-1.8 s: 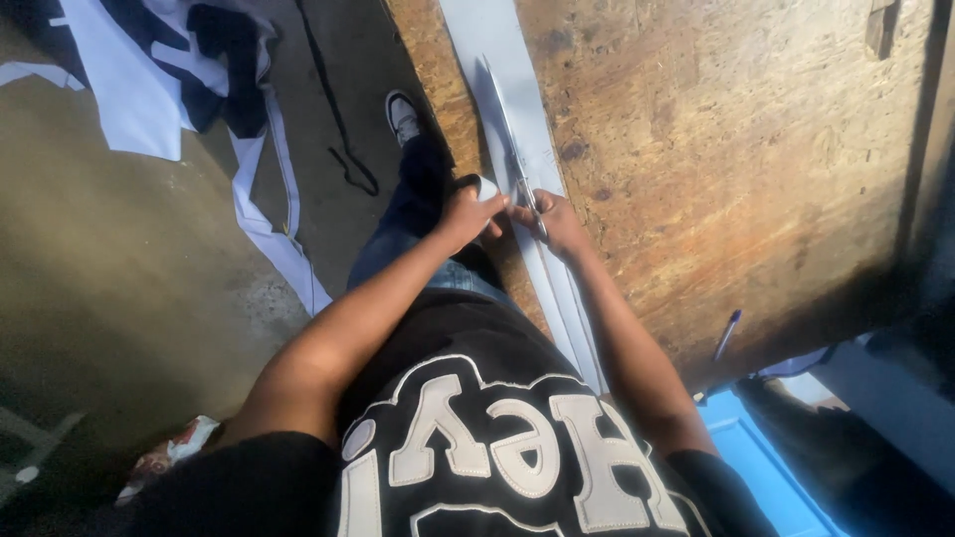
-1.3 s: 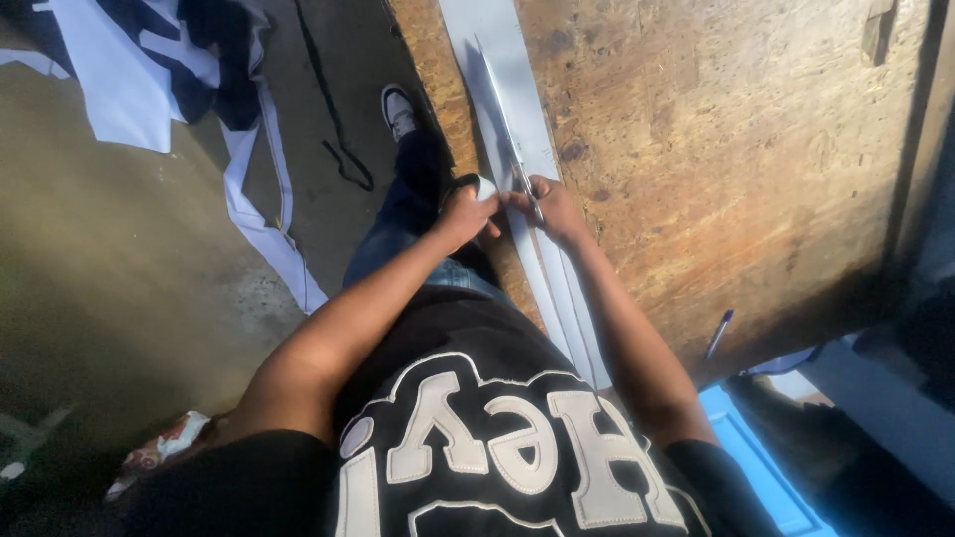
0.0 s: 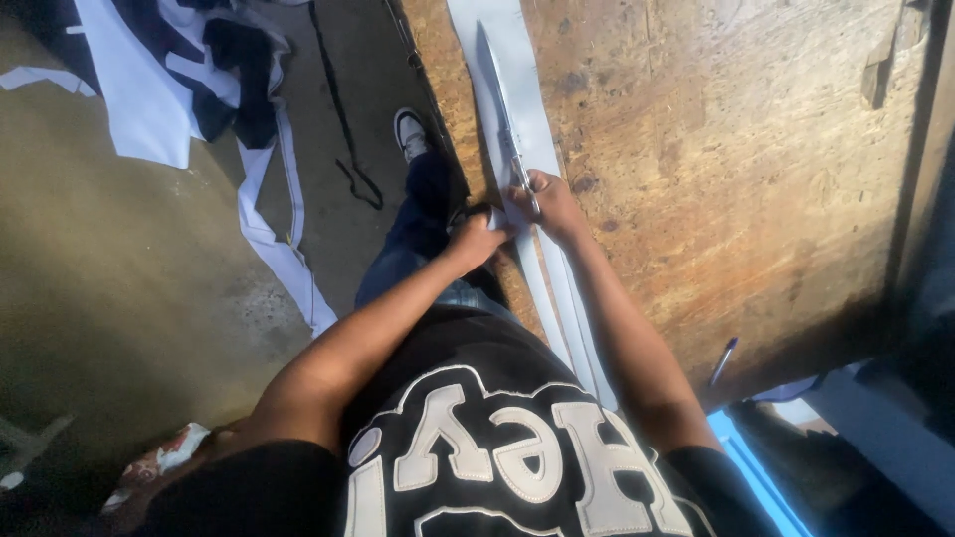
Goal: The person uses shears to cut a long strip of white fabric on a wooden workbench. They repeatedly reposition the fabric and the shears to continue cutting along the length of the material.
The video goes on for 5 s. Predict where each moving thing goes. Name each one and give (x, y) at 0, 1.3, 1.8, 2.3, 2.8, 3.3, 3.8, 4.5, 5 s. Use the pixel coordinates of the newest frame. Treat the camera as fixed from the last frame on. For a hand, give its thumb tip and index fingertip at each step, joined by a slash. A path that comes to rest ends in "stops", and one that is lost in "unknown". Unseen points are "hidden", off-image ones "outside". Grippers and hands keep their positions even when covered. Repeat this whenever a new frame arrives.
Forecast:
large metal shears: (510, 131) (498, 90) (490, 54) (485, 29) (480, 22) (483, 14) outside outside outside
long white fabric strip: (525, 155) (516, 117) (509, 81) (506, 58) (504, 49) (502, 33) (495, 10) (495, 4) outside
small folded white fabric piece: (491, 218) (495, 220) (493, 221) (492, 221) (487, 201) (409, 20) (424, 6) (424, 10) outside
left hand: (515, 232)/(505, 230) (509, 232)/(502, 231) (513, 232)/(504, 236) (513, 234)/(502, 238) (502, 209)/(497, 213) (441, 11)/(435, 17) (456, 3)/(446, 19) (455, 8)/(444, 29) outside/(456, 20)
right hand: (504, 192)/(518, 194) (493, 144)/(508, 149) (478, 106)/(495, 114) (469, 77)/(489, 88) (468, 71)/(489, 83) (466, 71)/(490, 84) (465, 36)/(479, 52) (468, 30)/(483, 45) outside

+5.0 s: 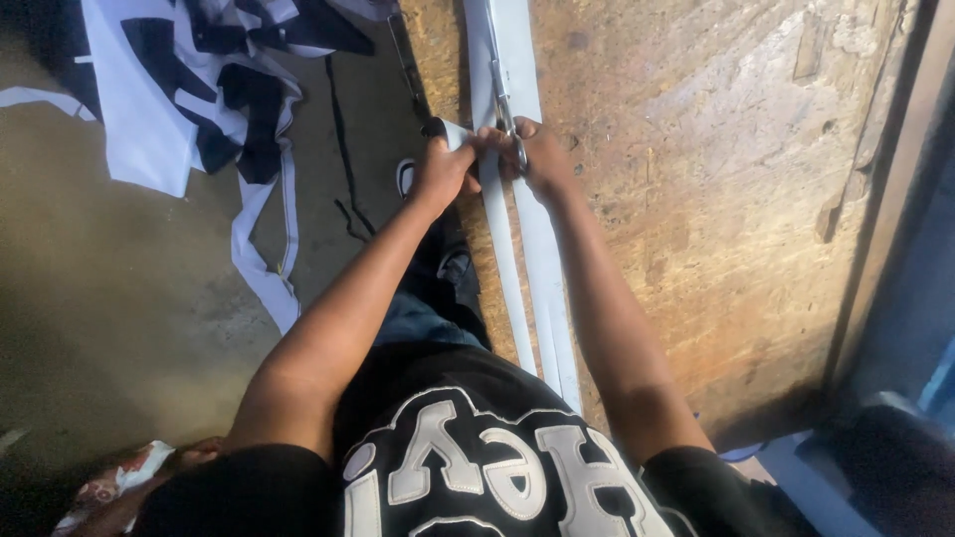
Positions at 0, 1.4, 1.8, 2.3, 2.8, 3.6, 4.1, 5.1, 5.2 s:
large metal shears: (500, 87) (489, 20) (485, 5) outside outside outside outside outside outside
long white fabric strip: (515, 119) (517, 149) (515, 143) (513, 135) (516, 128) (516, 112) (520, 110) (516, 95) (518, 94)
right hand: (478, 130)/(497, 144) (473, 65)/(487, 83) (469, 61)/(487, 76) (461, 15)/(477, 34) outside/(477, 11) outside outside outside outside

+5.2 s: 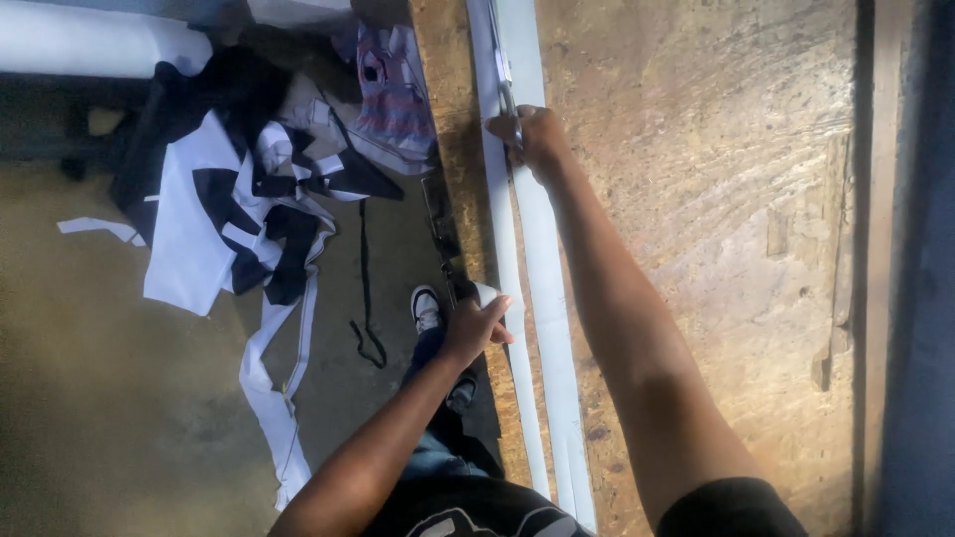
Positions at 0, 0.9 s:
large metal shears: (503, 75) (503, 105)
long white fabric strip: (539, 260) (537, 285)
right hand: (500, 121)/(501, 130) (490, 156)/(508, 170)

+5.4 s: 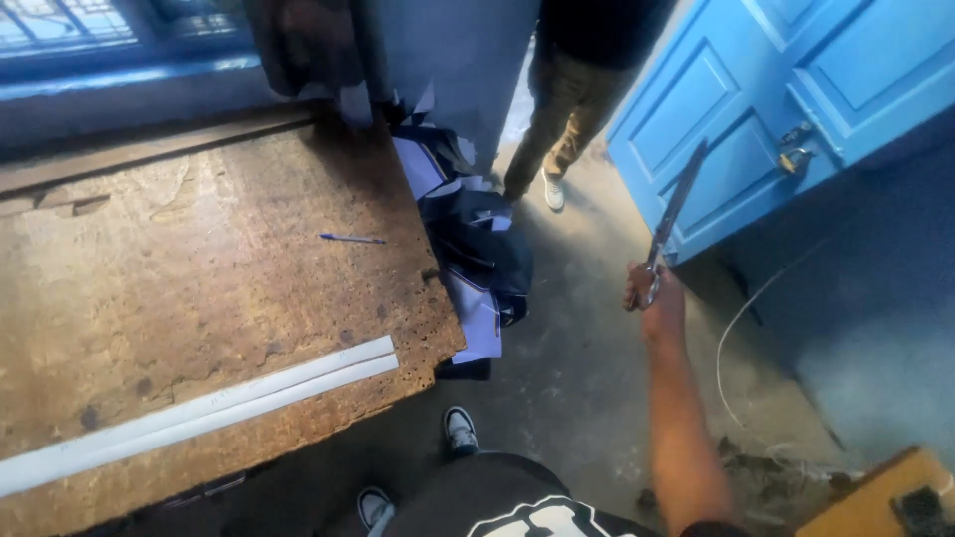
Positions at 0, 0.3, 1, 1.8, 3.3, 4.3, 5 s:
large metal shears: (667, 227) (488, 286) (414, 383) (369, 406) (291, 371) (153, 421) (124, 433)
long white fabric strip: (194, 418) (194, 418) (194, 418) (194, 418) (194, 418) (82, 452) (41, 451)
small folded white fabric piece: hidden outside (317, 509) (311, 521) (190, 481) (150, 499) (134, 495)
right hand: (629, 264)/(632, 271) (496, 326)/(507, 332) (465, 389)/(468, 371) (420, 379)/(413, 371) (328, 368)/(336, 350) (180, 424)/(198, 409) (148, 446)/(163, 427)

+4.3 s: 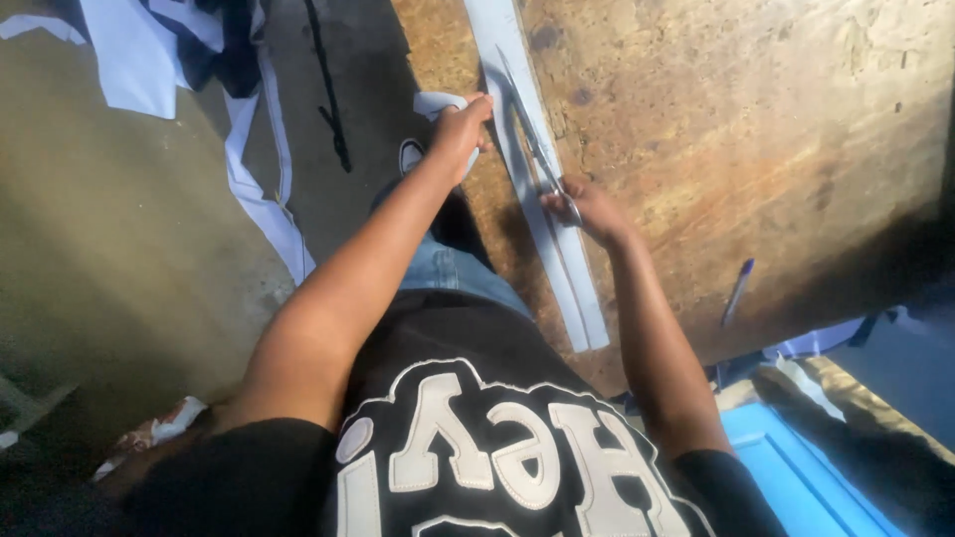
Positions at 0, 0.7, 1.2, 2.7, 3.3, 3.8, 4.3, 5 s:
large metal shears: (540, 149) (525, 107) (523, 121) (508, 61) (502, 49) (497, 34) (496, 23) (492, 4)
long white fabric strip: (525, 149) (522, 69) (515, 58) (498, 33) (491, 30) (486, 23) (486, 18) (477, 2)
left hand: (492, 100)/(485, 99) (501, 99)/(493, 102) (495, 100)/(489, 106) (491, 97)/(488, 106) (488, 97)/(489, 105) (485, 100)/(487, 106) (484, 97)/(484, 104) (479, 99)/(473, 134)
right hand: (538, 195)/(551, 199) (512, 157)/(531, 159) (514, 166)/(531, 167) (499, 120)/(516, 125) (492, 103)/(510, 106) (484, 88)/(505, 96) (480, 81)/(503, 89) (479, 63)/(501, 72)

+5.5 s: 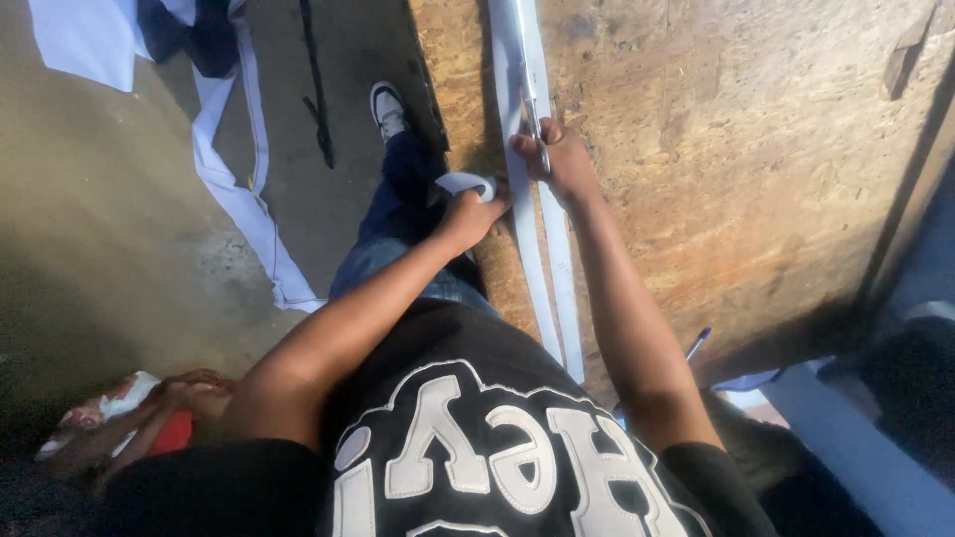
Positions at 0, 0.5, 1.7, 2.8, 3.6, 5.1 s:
large metal shears: (528, 87) (529, 85) (519, 28) outside outside outside
long white fabric strip: (530, 164) (532, 160) (529, 139) (524, 132) (520, 117) (515, 86)
left hand: (511, 204)/(501, 232) (514, 200)/(510, 212) (506, 193)/(505, 209) (505, 195)/(493, 219) stops
right hand: (508, 137)/(527, 146) (509, 140)/(528, 148) (500, 75)/(517, 90) (492, 33)/(498, 42) (487, 0)/(501, 18) outside

